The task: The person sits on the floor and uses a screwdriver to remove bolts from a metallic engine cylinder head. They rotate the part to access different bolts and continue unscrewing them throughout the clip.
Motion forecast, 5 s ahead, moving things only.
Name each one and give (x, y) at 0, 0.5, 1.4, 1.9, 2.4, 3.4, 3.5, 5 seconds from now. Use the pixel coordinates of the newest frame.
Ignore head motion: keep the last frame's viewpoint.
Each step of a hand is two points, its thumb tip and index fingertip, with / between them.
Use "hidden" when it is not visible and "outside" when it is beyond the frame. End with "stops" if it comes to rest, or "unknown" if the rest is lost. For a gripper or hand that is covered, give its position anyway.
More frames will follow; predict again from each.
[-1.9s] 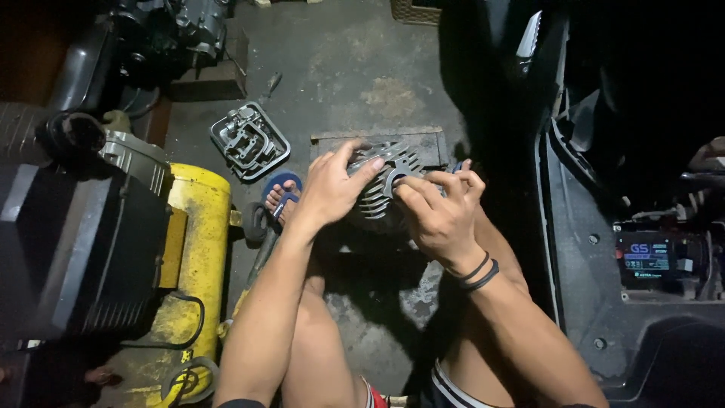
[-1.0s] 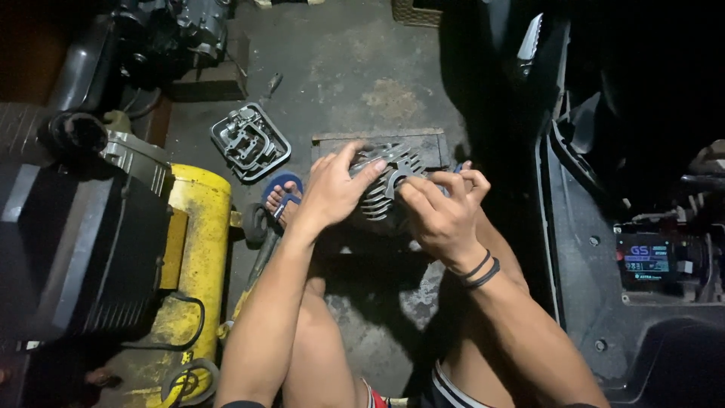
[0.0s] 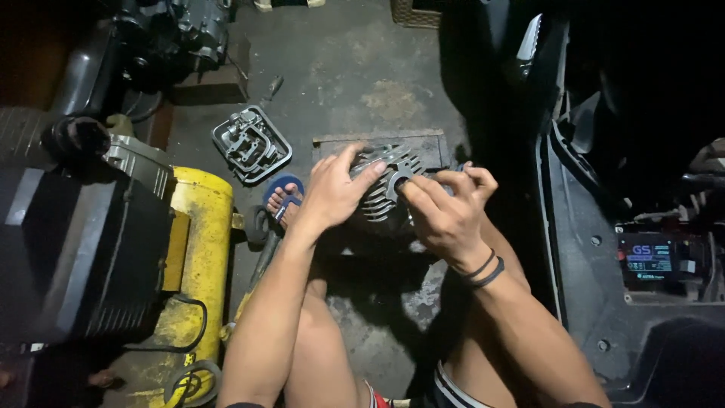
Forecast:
small thin screwdriver tool: hidden hidden (406, 185) hidden hidden (414, 187) (418, 187) (425, 190)
right hand: (412, 190)/(404, 188) (415, 185)/(404, 184) (413, 193)/(406, 189) (410, 188)/(404, 187) (408, 189)/(401, 188) (422, 193)/(419, 187) (427, 195)/(426, 185) (428, 188)/(435, 203)

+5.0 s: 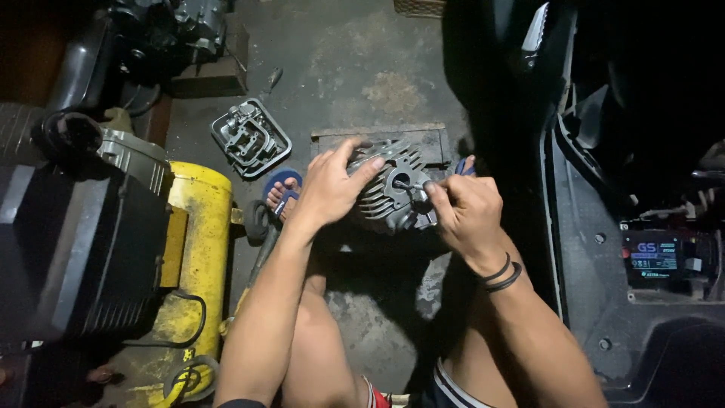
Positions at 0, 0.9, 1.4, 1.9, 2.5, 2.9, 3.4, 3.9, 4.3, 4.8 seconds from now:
small thin screwdriver tool: (426, 186) (406, 182) (403, 178) (406, 179) (464, 169) (485, 156) (483, 153) (484, 162) (446, 175) (442, 173)
left hand: (377, 163)/(364, 149) (379, 164)/(361, 149) (379, 164)/(363, 148) (378, 164)/(361, 148) (377, 166)/(362, 149) (376, 166)/(361, 149) (376, 173)/(369, 150) (377, 163)/(364, 139) (386, 168)/(375, 143) (405, 187)/(404, 157)
right hand: (429, 183)/(436, 198) (410, 186)/(407, 179) (408, 181)/(406, 173) (413, 178)/(411, 176) (487, 175)/(490, 173) (496, 166)/(506, 163) (497, 163)/(505, 159) (490, 168)/(501, 160) (449, 186)/(450, 169) (440, 180)/(441, 169)

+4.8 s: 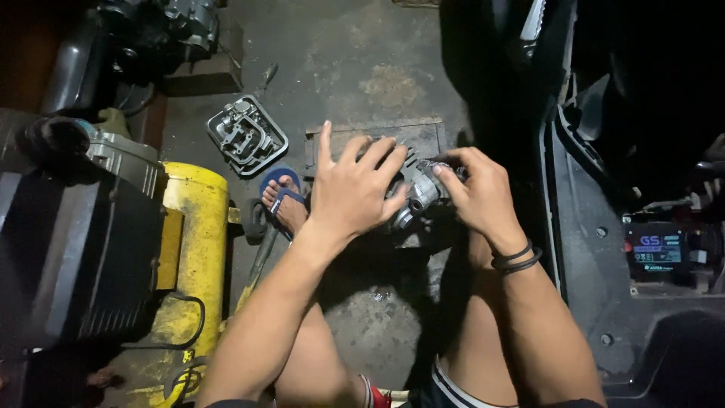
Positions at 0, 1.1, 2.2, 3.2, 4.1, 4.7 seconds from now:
small thin screwdriver tool: (441, 165) (426, 205) (433, 194) (425, 196) (425, 192) (433, 184)
left hand: (403, 181)/(402, 149) (408, 223)/(415, 190) (412, 218)/(416, 188) (410, 215)/(416, 183) (402, 208)/(411, 180) (402, 201)/(413, 174)
right hand: (438, 173)/(440, 162) (431, 213)/(433, 209) (438, 199)/(450, 195) (427, 205)/(440, 204) (431, 200)/(442, 197) (441, 190)/(456, 188)

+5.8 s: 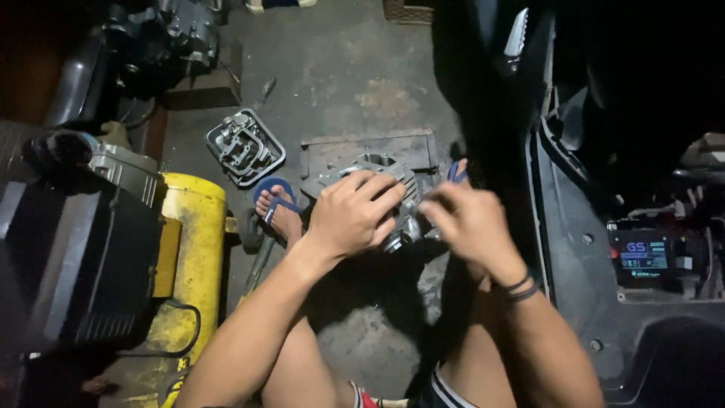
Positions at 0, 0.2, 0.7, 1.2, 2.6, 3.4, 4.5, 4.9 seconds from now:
finned metal cylinder head: (367, 198) (368, 199) (370, 199) (370, 200) (371, 200) (370, 199) (347, 206) (346, 204)
small thin screwdriver tool: (421, 202) hidden hidden hidden (432, 196) (440, 186) (429, 190) (430, 195)
left hand: (393, 211)/(404, 186) (393, 209)/(404, 184) (391, 208)/(401, 186) (392, 207)/(399, 185) (392, 209)/(402, 185) (392, 211)/(409, 185) (334, 211)/(349, 192) (333, 203)/(348, 180)
right hand: (426, 209)/(434, 201) (429, 204)/(441, 201) (426, 203)/(438, 201) (425, 202)/(439, 200) (438, 203)/(450, 199) (448, 192)/(455, 185) (429, 195)/(431, 183) (433, 199)/(433, 189)

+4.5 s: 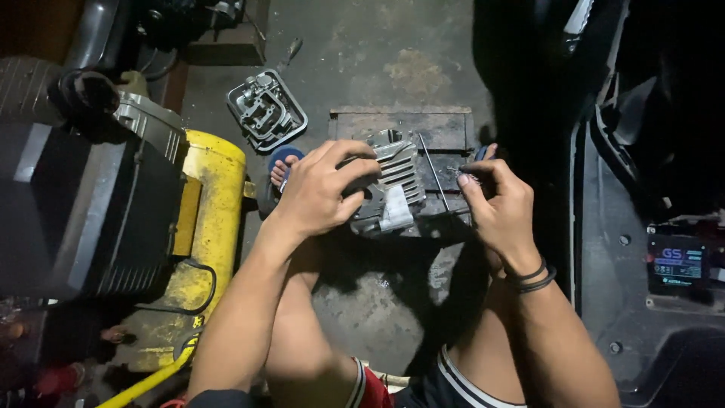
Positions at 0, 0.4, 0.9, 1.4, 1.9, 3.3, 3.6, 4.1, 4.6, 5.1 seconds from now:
finned metal cylinder head: (376, 184) (376, 181) (372, 172) (371, 172) (366, 175) (365, 174) (366, 177) (367, 177) (370, 176) (373, 175)
left hand: (362, 187)/(380, 168) (362, 179)/(380, 156) (359, 157)/(376, 127) (353, 159)/(370, 133) (344, 166)/(358, 131) (340, 162)/(354, 135) (344, 163)/(358, 137) (346, 164)/(362, 139) (351, 163)/(364, 137) (359, 164)/(367, 135)

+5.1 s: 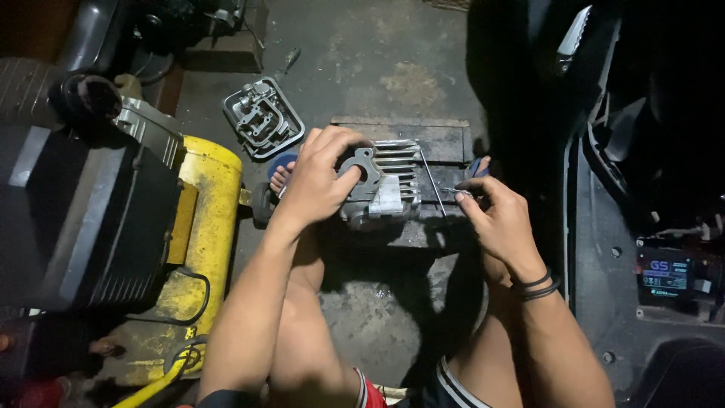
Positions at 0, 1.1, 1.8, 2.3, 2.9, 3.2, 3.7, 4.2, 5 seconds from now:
small thin screwdriver tool: (457, 190) hidden hidden hidden hidden (400, 182) (401, 181) (402, 180) (398, 186)
metal T-handle socket wrench: (433, 185) (433, 185) (460, 187) (497, 166) (492, 166) stops
right hand: (461, 200)/(460, 189) (452, 168)/(466, 157) (448, 152)/(440, 142) (434, 170)/(430, 163) (428, 173)/(422, 165) (424, 174)/(421, 168) (423, 178)/(429, 175) (426, 176)/(431, 172) (418, 184)/(417, 171)

